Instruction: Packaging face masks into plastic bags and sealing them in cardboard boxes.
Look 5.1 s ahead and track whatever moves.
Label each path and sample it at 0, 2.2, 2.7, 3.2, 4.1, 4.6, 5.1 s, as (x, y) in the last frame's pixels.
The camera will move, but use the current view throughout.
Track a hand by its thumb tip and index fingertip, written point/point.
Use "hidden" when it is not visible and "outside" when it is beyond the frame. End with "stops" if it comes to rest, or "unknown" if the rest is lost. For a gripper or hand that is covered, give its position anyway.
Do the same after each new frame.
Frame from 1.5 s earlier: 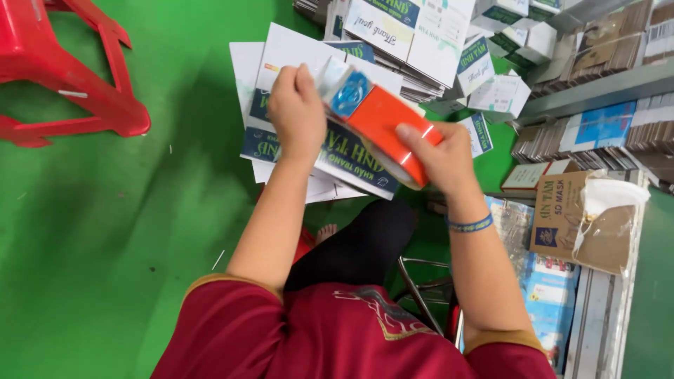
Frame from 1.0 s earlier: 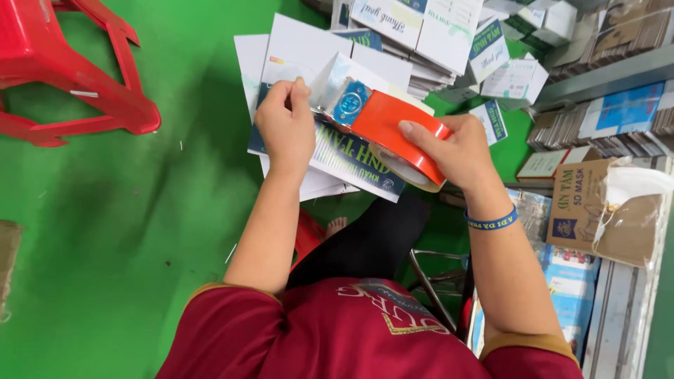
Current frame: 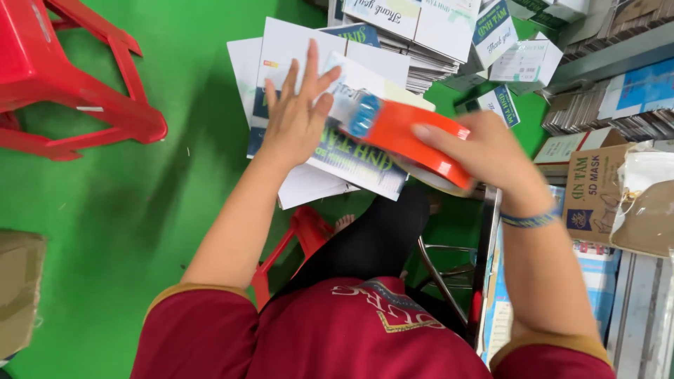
orange tape dispenser: (413, 142) (390, 72) (408, 95) (457, 150) stops
printed white cardboard box: (363, 137) (475, 145) (380, 169) hidden hidden hidden hidden
stack of white masks: hidden hidden outside outside outside outside (639, 370)
left hand: (334, 92)/(312, 41) (382, 184)/(390, 142) (317, 202)/(336, 190) unknown
right hand: (428, 133)/(449, 154) (344, 99)/(358, 76) (390, 125)/(402, 93) outside (625, 365)/(629, 349) outside outside

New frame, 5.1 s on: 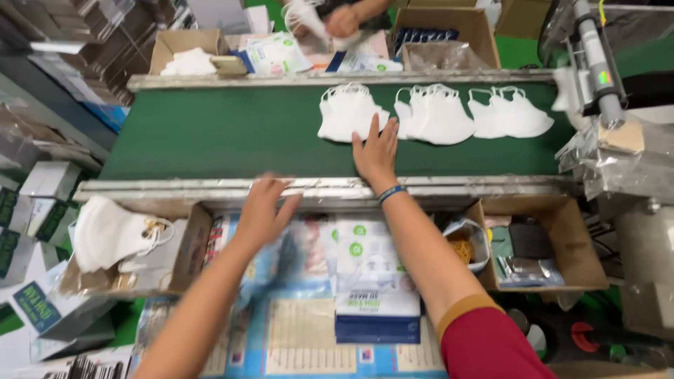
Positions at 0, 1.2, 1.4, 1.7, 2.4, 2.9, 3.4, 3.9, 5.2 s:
stack of white masks: (351, 116) (271, 319) (281, 327) (287, 310) (302, 368) (351, 376) outside (297, 349) hidden
white and navy mask bag: (376, 282) (376, 282) (376, 282) (376, 282) (350, 287) (350, 298) (355, 339) (339, 359) outside
left hand: (295, 196)/(289, 183) (246, 349)/(212, 318) (250, 358)/(245, 331) (253, 349)/(255, 325) outside/(286, 374) outside outside outside/(305, 372) outside
right hand: (352, 137)/(374, 117) (260, 353)/(246, 317) (255, 372)/(246, 332) (270, 354)/(269, 327) (356, 352)/(349, 343) (353, 330)/(355, 326) (353, 351)/(340, 347) outside/(297, 377) outside

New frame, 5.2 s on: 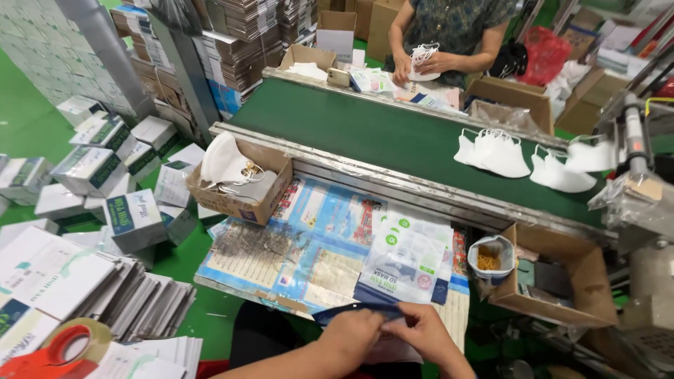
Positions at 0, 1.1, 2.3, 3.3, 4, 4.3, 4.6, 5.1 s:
stack of white masks: (493, 153) (493, 153) (456, 132) (369, 264) (384, 310) (352, 300) (396, 345) (386, 290)
white and navy mask bag: (363, 324) (320, 253) (311, 226) stops
white and navy mask bag: (400, 268) (400, 268) (400, 268) (400, 268) (400, 268) (421, 272) (414, 273) (425, 293)
left hand: (376, 336)/(377, 329) (328, 240)/(331, 233) (344, 259)/(342, 237) (355, 281)/(348, 224) (357, 335)/(363, 310) (349, 309)/(341, 289) (392, 351)/(397, 315) (376, 293)/(387, 287)
right hand: (387, 331)/(385, 324) (429, 298)/(424, 291) (459, 156)/(474, 152) (381, 285)/(374, 262) (379, 336)/(374, 311) (427, 301)/(425, 286) (414, 296)/(416, 288) (421, 278)/(411, 272)

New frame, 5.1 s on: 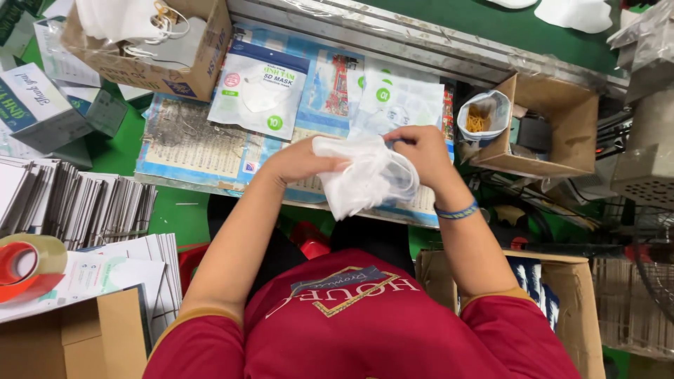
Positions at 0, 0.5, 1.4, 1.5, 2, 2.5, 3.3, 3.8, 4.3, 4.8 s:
stack of white masks: (360, 174) (343, 188) hidden hidden hidden hidden hidden hidden hidden hidden
stack of white masks: outside outside outside outside outside outside outside outside (348, 14) (319, 171)
white and navy mask bag: (400, 158) (385, 144) (374, 253) (374, 235) (370, 217) (272, 94) (266, 65) stops
left hand: (347, 170)/(358, 160) (342, 175)/(345, 167) (363, 265)/(368, 261) (355, 247)/(361, 242) (348, 205)/(338, 200) (259, 67)/(262, 42) (278, 126)/(264, 96) outside (347, 30)/outside (306, 161)/(302, 129)
right hand: (397, 142)/(385, 137) (369, 161)/(367, 137) (365, 245)/(357, 207) (369, 236)/(364, 220) (378, 197)/(383, 196) (355, 147)/(359, 114) outside outside outside (322, 163)/(314, 140)

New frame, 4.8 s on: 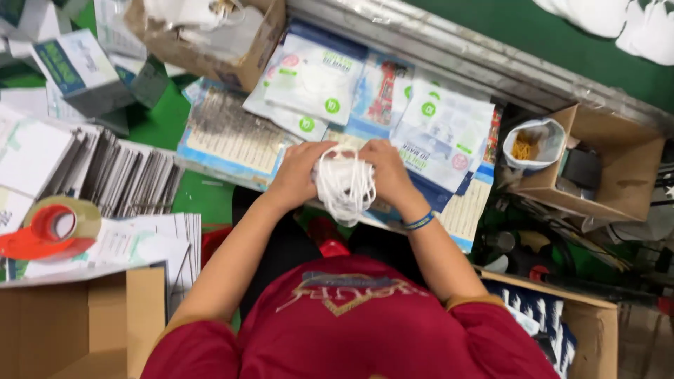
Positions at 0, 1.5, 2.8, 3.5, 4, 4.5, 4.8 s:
stack of white masks: (344, 184) (400, 249) hidden hidden hidden hidden hidden
stack of white masks: (584, 13) (584, 13) (584, 13) (584, 13) (584, 13) (584, 13) outside
white and navy mask bag: (432, 158) (425, 160) (395, 238) (387, 241) (348, 40) (301, 52) (301, 52)
left hand: (333, 178)/(334, 144) (398, 236)/(403, 196) (376, 258)/(387, 247) (370, 229)/(365, 223) (341, 49)/(342, 30) (343, 154)/(350, 132) (347, 131)/(350, 105)
right hand: (349, 180)/(345, 155) (423, 185)/(429, 180) (361, 278)/(346, 238) (396, 225)/(397, 223) (429, 179)/(430, 161) outside outside

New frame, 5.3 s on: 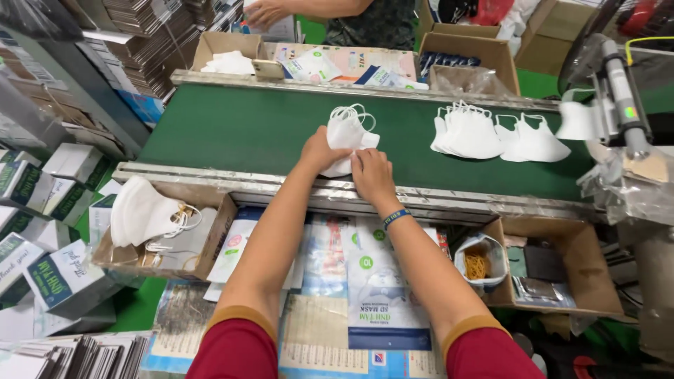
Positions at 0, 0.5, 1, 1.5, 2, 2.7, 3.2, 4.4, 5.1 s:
stack of white masks: (348, 137) (333, 299) (304, 368) (318, 350) (297, 376) outside (344, 364) hidden hidden
white and navy mask bag: (388, 297) (388, 297) (388, 297) (388, 297) (393, 293) (393, 305) (415, 351) outside outside
left hand: (350, 152)/(330, 135) (317, 320)/(308, 259) (302, 361)/(294, 323) (306, 355)/(301, 320) outside/(302, 375) outside (346, 350)/(351, 330) outside outside
right hand: (352, 159)/(357, 152) (361, 319)/(347, 290) (311, 364)/(304, 327) (317, 344)/(323, 324) (397, 339)/(390, 326) (387, 323)/(375, 312) (375, 335)/(368, 317) outside outside

